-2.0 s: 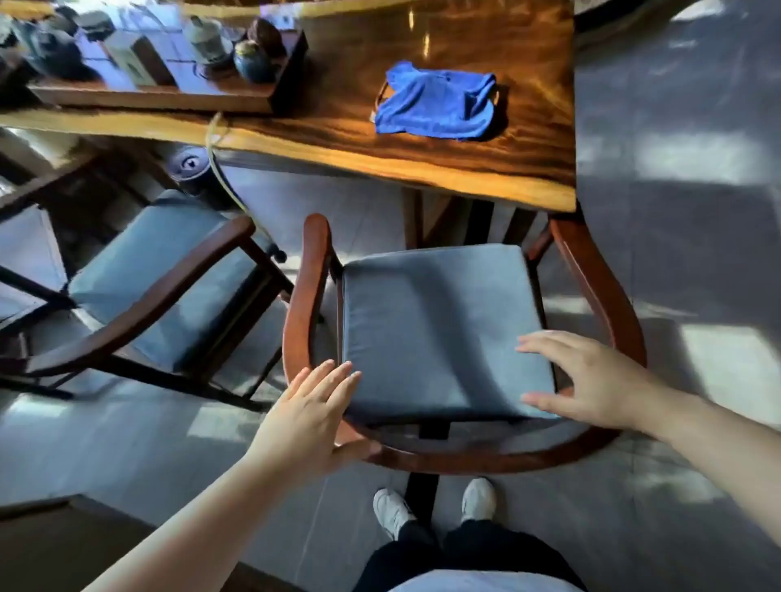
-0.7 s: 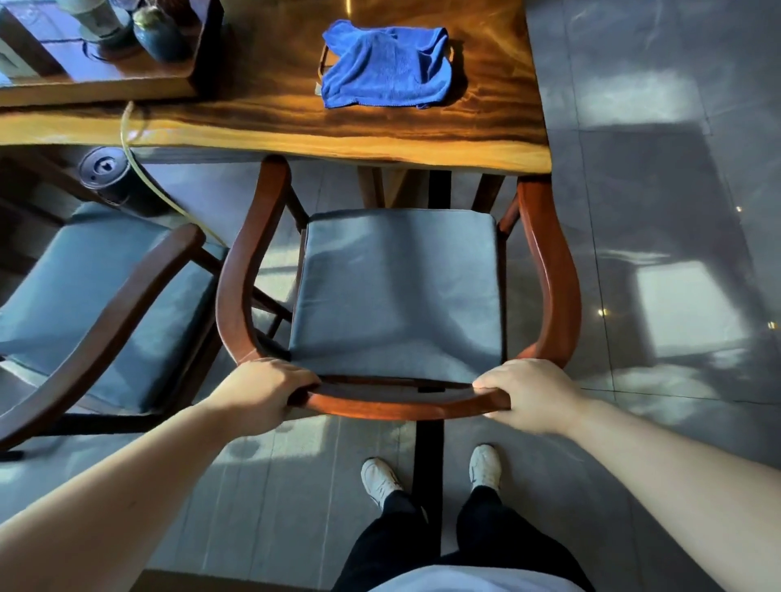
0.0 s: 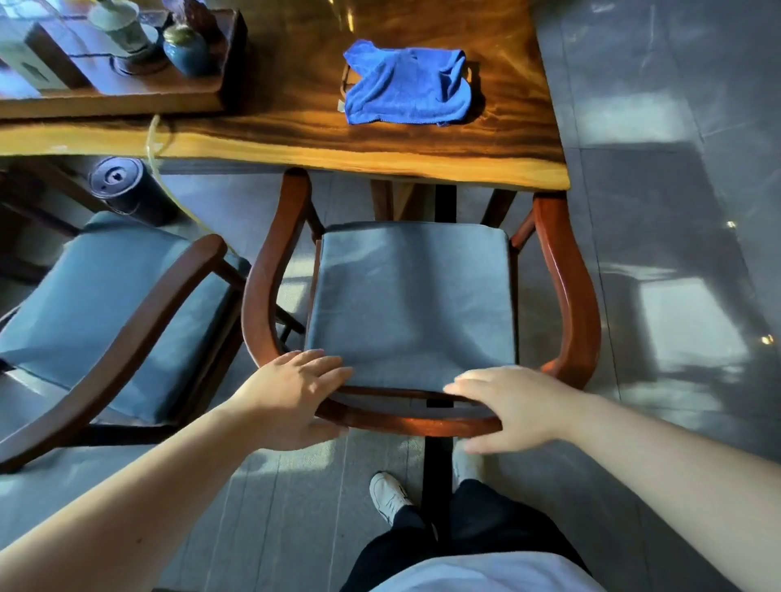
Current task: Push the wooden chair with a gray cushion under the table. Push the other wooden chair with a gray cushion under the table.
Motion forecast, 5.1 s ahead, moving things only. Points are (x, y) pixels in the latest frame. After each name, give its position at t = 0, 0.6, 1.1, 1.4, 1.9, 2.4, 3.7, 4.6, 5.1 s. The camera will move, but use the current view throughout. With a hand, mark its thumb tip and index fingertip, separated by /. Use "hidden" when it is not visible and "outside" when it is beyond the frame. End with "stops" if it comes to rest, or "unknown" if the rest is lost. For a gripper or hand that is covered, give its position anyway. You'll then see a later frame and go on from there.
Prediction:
wooden armchair with gray cushion: (412, 310) (417, 271) stops
wooden armchair with gray cushion: (112, 315) (112, 315) (112, 315) (112, 315) (112, 315) (110, 309) (112, 312) (100, 292) (105, 278)
left hand: (342, 425)/(341, 375) (204, 470)/(157, 423) outside outside outside outside outside outside outside
right hand: (461, 443)/(444, 385) (325, 420)/(283, 361) (96, 455)/(82, 394) (24, 465)/outside outside (16, 472)/(9, 448) outside/(17, 426) (46, 426)/(45, 406) (34, 401)/(39, 379)

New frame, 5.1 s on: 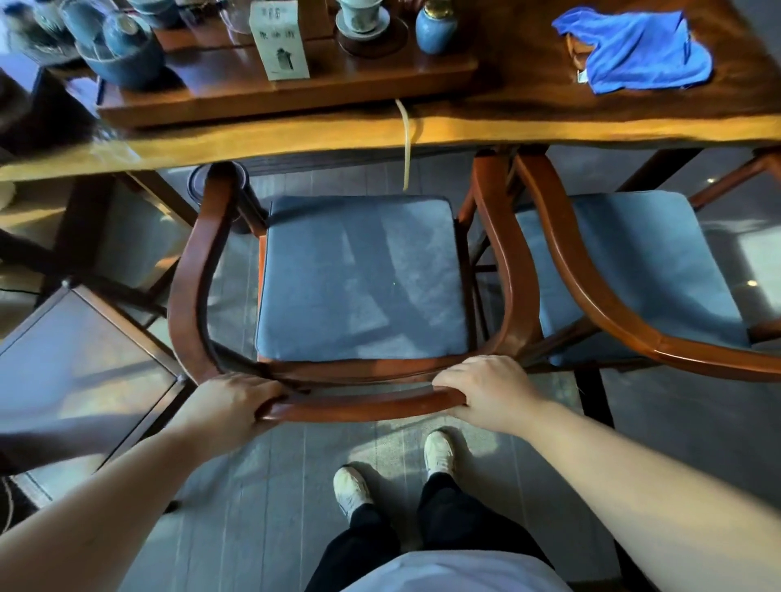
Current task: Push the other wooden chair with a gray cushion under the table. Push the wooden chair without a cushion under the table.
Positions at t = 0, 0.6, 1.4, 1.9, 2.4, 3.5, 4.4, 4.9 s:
wooden armchair with gray cushion: (362, 281) (369, 287) (216, 287) stops
wooden chair without cushion: (73, 385) (73, 385) (73, 385) (73, 385) (73, 385) (81, 389) (151, 336) (150, 332)
left hand: (287, 405)/(284, 393) (308, 446)/(302, 398) (35, 551)/(0, 494) outside outside outside outside outside
right hand: (443, 410)/(435, 387) (452, 432)/(436, 374) (162, 456)/(132, 382) outside outside outside (51, 464)/(41, 444) (39, 464)/(47, 420)

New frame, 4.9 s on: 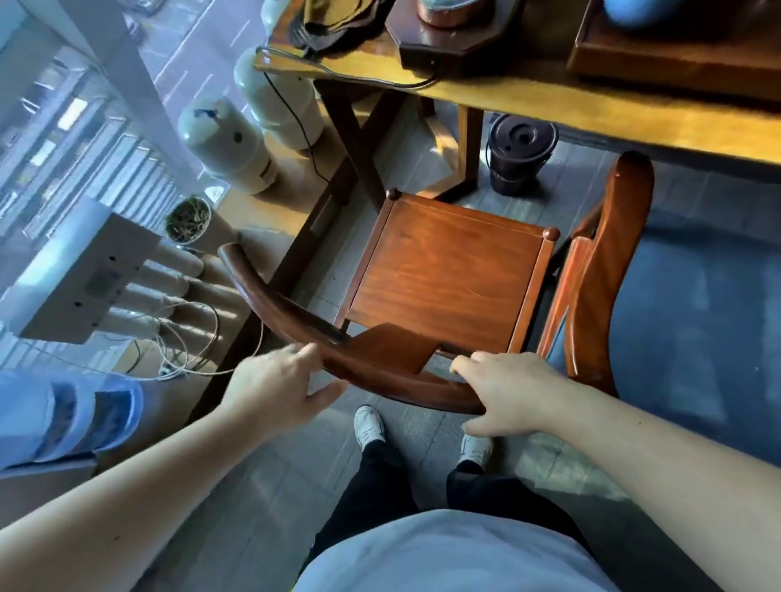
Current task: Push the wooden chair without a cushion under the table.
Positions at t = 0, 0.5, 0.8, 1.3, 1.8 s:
wooden chair without cushion: (445, 278) (444, 279) (441, 278) (441, 252) (445, 256)
left hand: (350, 387)/(316, 372) (323, 364)/(335, 338) (311, 343)/(322, 339) (312, 290)/(322, 289) (315, 298)/(323, 297)
right hand: (460, 421)/(456, 372) (424, 402)/(436, 376) (423, 402)/(433, 390) (422, 344)/(426, 338) (421, 354)/(428, 346)

